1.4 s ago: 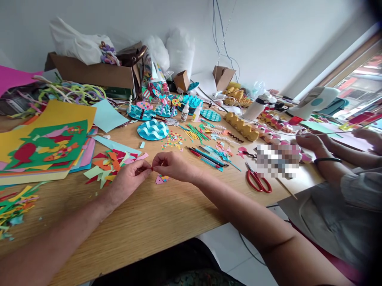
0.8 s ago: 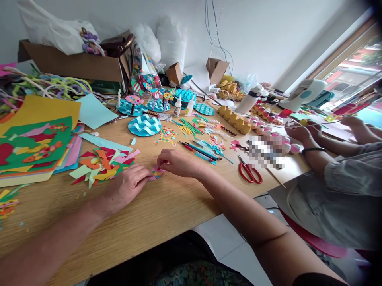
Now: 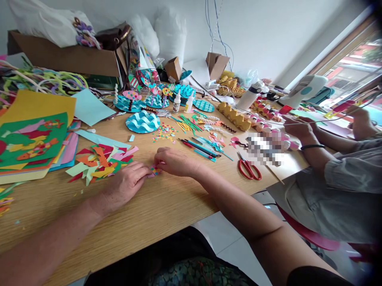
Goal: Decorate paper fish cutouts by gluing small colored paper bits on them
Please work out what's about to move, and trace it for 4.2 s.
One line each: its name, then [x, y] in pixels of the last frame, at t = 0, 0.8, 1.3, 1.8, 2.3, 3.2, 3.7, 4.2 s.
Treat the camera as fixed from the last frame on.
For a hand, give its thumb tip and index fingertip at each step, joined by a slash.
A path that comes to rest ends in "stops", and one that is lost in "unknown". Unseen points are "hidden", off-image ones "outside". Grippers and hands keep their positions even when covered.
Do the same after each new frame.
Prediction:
right hand: [159, 165]/[156, 168] [159, 165]/[157, 168] [158, 165]/[157, 168] [158, 166]/[156, 170] [158, 163]/[156, 167] [157, 166]/[156, 168] [174, 137]/[171, 139] [166, 135]/[163, 137]

